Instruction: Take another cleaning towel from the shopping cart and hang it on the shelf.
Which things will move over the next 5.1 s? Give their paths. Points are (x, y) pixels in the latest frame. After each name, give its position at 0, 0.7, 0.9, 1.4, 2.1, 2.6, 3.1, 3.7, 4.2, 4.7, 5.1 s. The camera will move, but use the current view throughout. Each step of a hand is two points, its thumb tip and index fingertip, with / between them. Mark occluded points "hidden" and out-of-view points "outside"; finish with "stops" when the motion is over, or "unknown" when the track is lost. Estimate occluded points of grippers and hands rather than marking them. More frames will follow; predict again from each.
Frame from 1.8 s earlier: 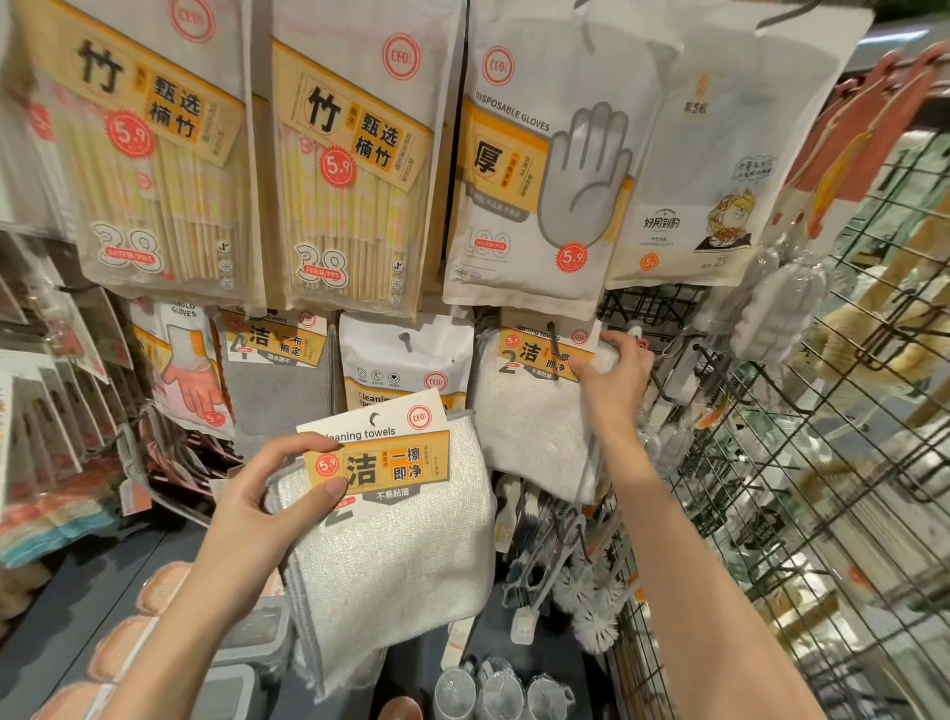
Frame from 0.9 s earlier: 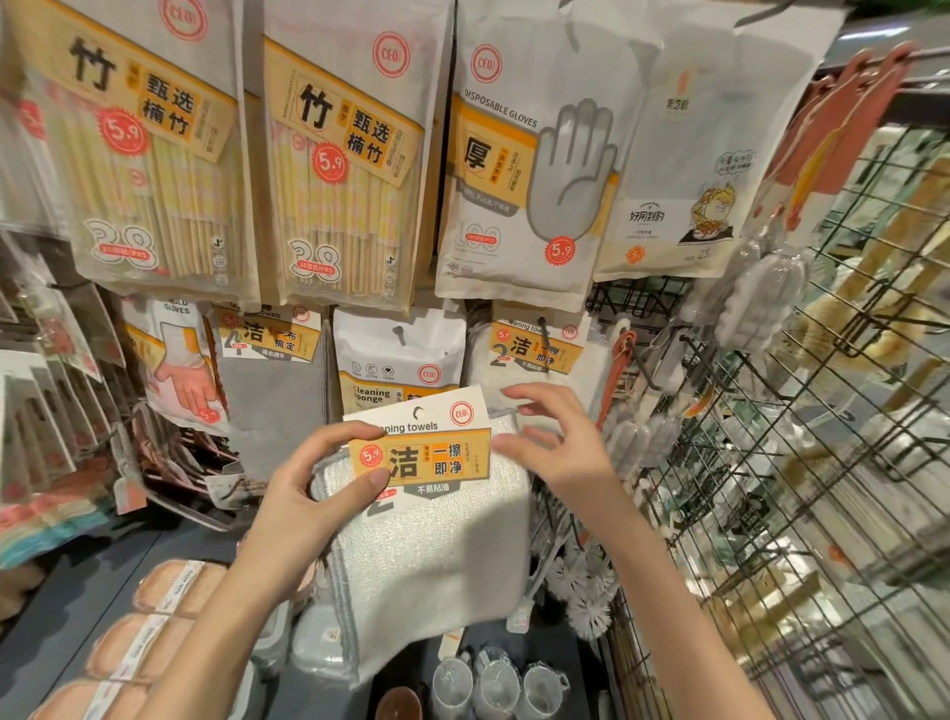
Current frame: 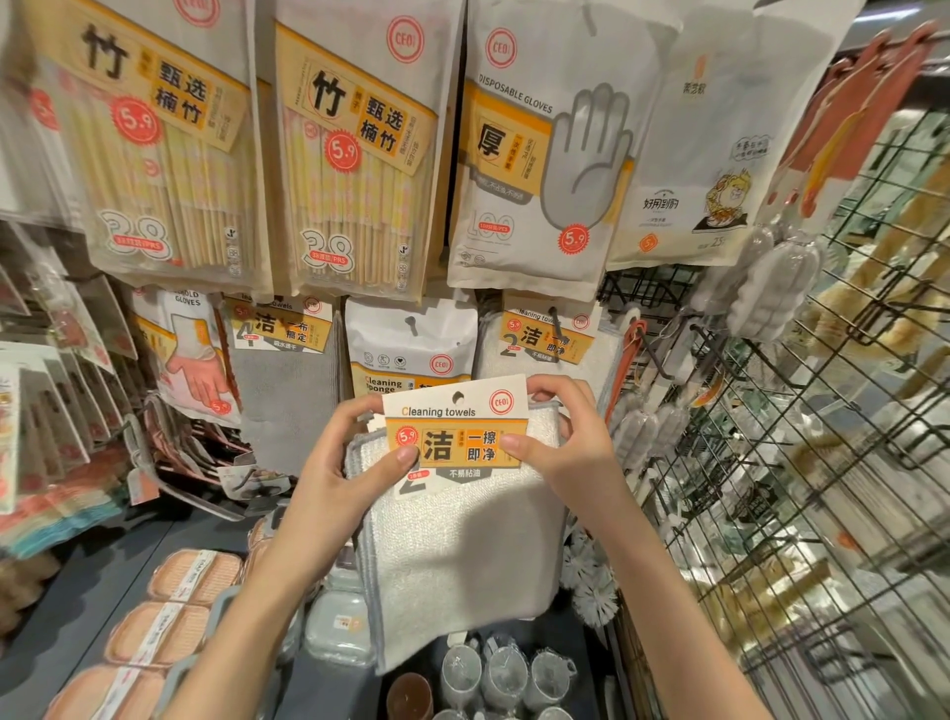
white cleaning towel pack: (463, 512) (458, 518) (456, 514) (505, 481) (544, 441) (547, 404) (541, 389) (541, 382) (553, 367) stops
white cleaning towel pack: hidden hidden hidden (370, 515) (385, 501) (388, 498) (393, 488) (409, 489) (428, 501) (460, 509) (465, 518)
left hand: (426, 451)/(402, 407) (346, 400)/(399, 430) (403, 435)/(390, 437) (390, 441)/(365, 431) (352, 443)/(339, 433) (342, 445)/(327, 434) (348, 442)/(330, 428) (363, 443)/(347, 428) (386, 451)/(371, 431) (427, 448)/(395, 384) (421, 451)/(401, 395)
right hand: (499, 440)/(515, 391) (506, 435)/(521, 387) (507, 436)/(529, 391) (553, 411)/(577, 377) (593, 375)/(615, 350) (586, 361)/(608, 330) (582, 343)/(600, 317) (575, 336)/(600, 311) (577, 382)/(594, 357) (496, 449)/(510, 381) (501, 452)/(522, 391)

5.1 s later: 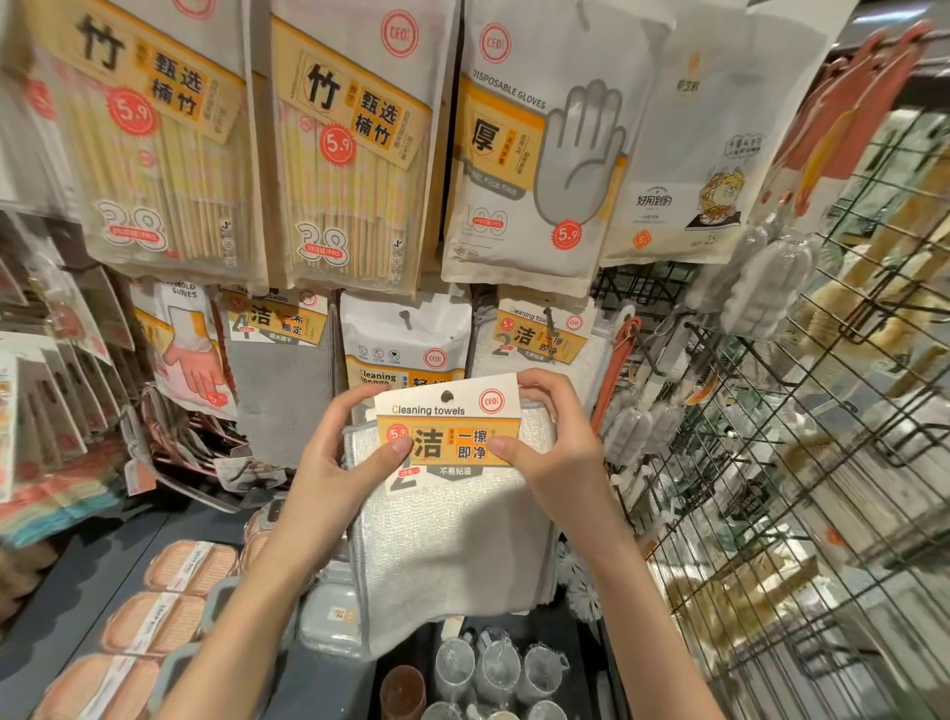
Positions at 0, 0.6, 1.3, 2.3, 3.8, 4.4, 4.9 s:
white cleaning towel pack: (453, 508) (459, 510) (535, 452) (532, 387) (540, 344) stops
white cleaning towel pack: hidden hidden (398, 509) (398, 483) (430, 517) (484, 486) (533, 433)
white cleaning towel pack: hidden hidden hidden hidden hidden (355, 504) (377, 485)
left hand: (411, 442)/(392, 386) (413, 443)/(412, 415) (381, 450)/(377, 435) (342, 432)/(325, 379) (385, 431)/(364, 424) (369, 427)/(358, 408) (334, 430)/(335, 417)
right hand: (491, 444)/(512, 385) (501, 439)/(520, 379) (588, 384)/(616, 340) (570, 340)/(597, 309) (476, 439)/(498, 375) (540, 413)/(563, 360) (584, 371)/(610, 333)

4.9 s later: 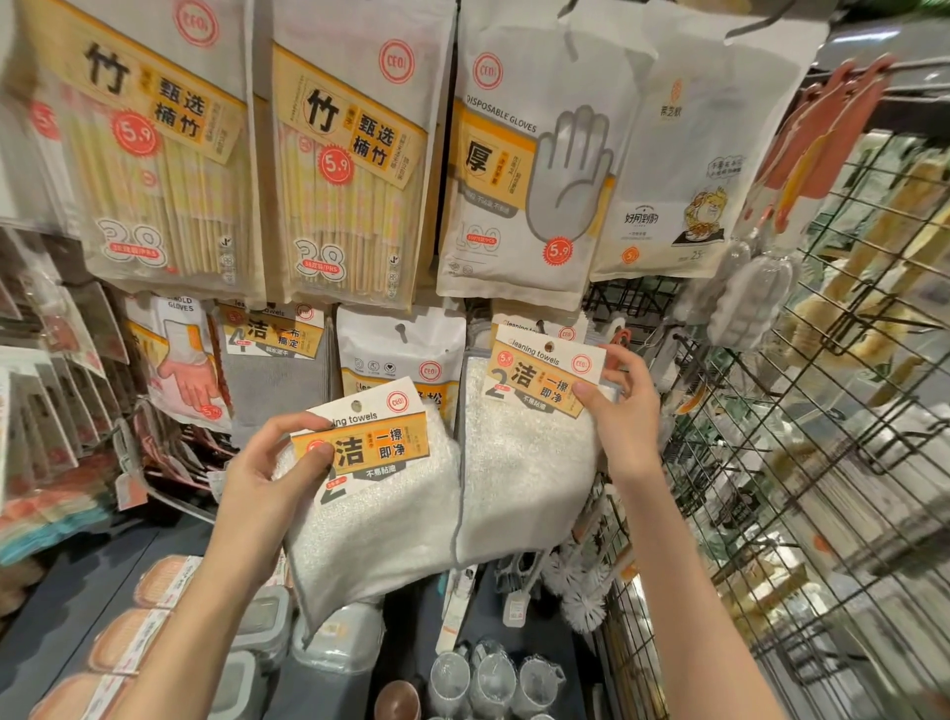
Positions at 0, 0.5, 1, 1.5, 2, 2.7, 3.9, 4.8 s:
white cleaning towel pack: (527, 445) (534, 406) (521, 397) (521, 394) (532, 379) (532, 379) (532, 379) hidden
white cleaning towel pack: (374, 497) (388, 495) (389, 492) (379, 493) (407, 490) (440, 492) (530, 439) (518, 398)
left hand: (331, 443)/(333, 431) (342, 434)/(340, 419) (342, 434)/(341, 419) (336, 434)/(332, 416) (366, 433)/(347, 380) (403, 434)/(375, 379) (406, 415)/(413, 406) (394, 422)/(402, 411)
right hand: (576, 383)/(601, 345) (569, 364)/(590, 328) (558, 352)/(581, 324) (562, 348)/(587, 322) (547, 385)/(569, 347) (486, 449)/(498, 404) (576, 394)/(592, 372) (560, 361)/(578, 352)

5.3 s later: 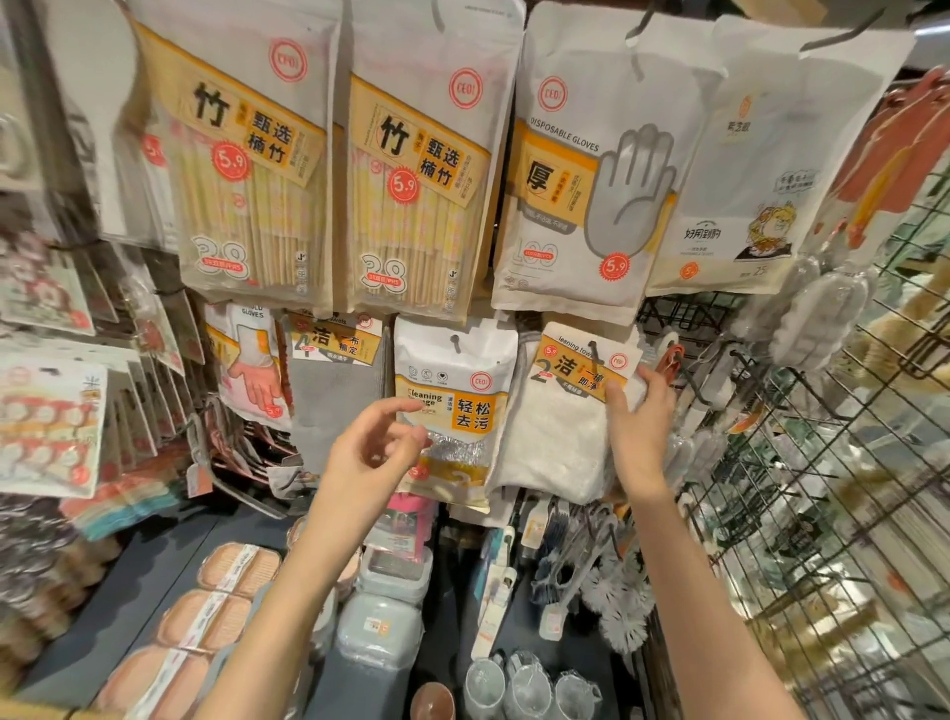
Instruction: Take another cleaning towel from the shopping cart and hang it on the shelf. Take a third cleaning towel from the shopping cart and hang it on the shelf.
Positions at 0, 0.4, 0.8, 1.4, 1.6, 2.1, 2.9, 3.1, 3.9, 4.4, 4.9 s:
left hand: (422, 430)/(428, 408) (376, 481)/(384, 437) (86, 642)/(72, 555) unknown
right hand: (614, 379)/(636, 368) (569, 449)/(579, 419) (254, 600)/(264, 515) unknown

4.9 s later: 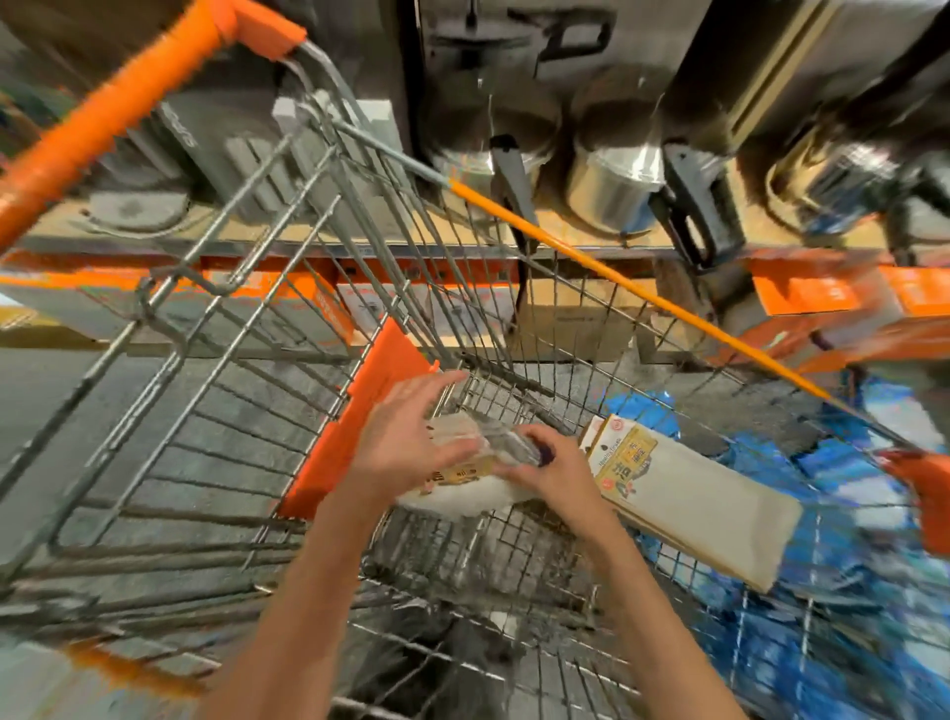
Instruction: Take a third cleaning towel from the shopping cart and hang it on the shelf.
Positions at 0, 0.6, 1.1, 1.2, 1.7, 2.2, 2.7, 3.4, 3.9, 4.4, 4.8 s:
white cleaning towel pack: (463, 472) (624, 429) hidden hidden hidden hidden hidden hidden hidden hidden hidden
left hand: (481, 445)/(471, 367) (634, 380)/(588, 160) unknown
right hand: (490, 469)/(499, 442) (696, 396)/(754, 337) unknown

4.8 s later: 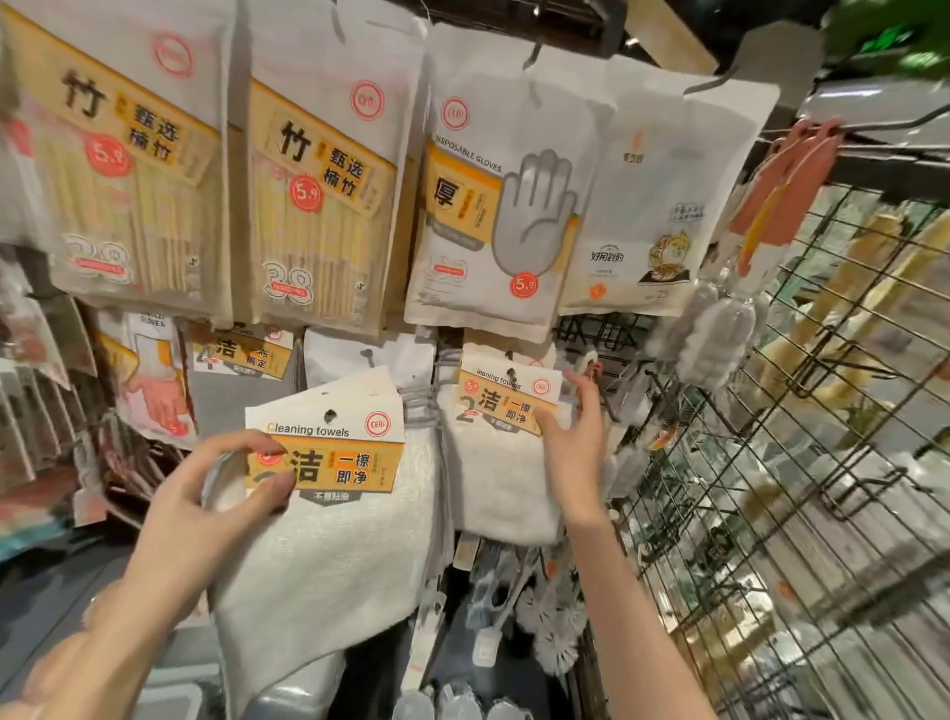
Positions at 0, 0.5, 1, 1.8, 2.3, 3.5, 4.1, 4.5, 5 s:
white cleaning towel pack: (330, 534) (348, 528) (377, 548) (410, 566) (417, 574) (492, 481) (495, 439) (495, 428) (509, 433)
stack of white cleaning towel packs: hidden hidden hidden hidden hidden (329, 534) (343, 525) (350, 516) (389, 520)
left hand: (296, 478)/(286, 459) (317, 474)/(307, 455) (352, 489)/(344, 470) (389, 507)/(356, 442) (391, 510)/(373, 477) (304, 483)/(288, 472) (303, 471)/(287, 458) (313, 471)/(297, 456) (355, 473)/(346, 464)
right hand: (539, 406)/(562, 372) (532, 386)/(555, 354) (538, 396)/(558, 371) (455, 502)/(477, 443) (472, 505)/(495, 454) (539, 429)/(560, 389) (532, 397)/(553, 361) (530, 390)/(547, 358) (531, 405)/(547, 377)

